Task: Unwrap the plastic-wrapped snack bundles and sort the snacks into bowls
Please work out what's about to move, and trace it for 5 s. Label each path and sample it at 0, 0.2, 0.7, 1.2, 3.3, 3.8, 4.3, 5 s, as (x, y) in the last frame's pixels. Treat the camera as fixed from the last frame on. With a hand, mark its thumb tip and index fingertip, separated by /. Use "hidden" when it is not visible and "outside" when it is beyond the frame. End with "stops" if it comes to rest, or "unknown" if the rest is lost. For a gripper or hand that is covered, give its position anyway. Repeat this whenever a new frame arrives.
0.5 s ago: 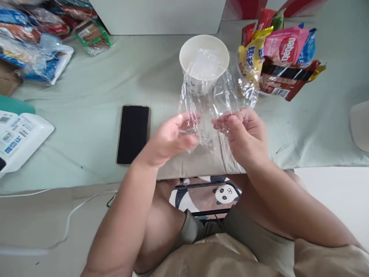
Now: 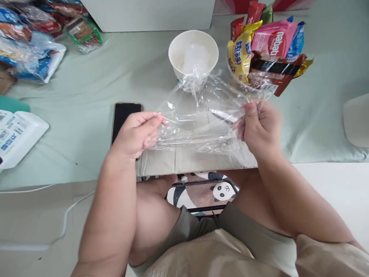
clear plastic wrap: (202, 117) (201, 123) (196, 110) (201, 125) (224, 137) (223, 144) (212, 138) (223, 204)
left hand: (166, 115)/(165, 126) (135, 113)/(142, 127) (144, 90)/(150, 112) (140, 95)/(144, 113) (160, 106)/(152, 107) (196, 130)/(183, 141) (145, 89)/(153, 116) (200, 145)/(210, 170)
right hand: (246, 97)/(243, 110) (258, 96)/(250, 111) (221, 136)/(244, 92) (253, 116)/(271, 93) (275, 127)/(268, 126) unknown

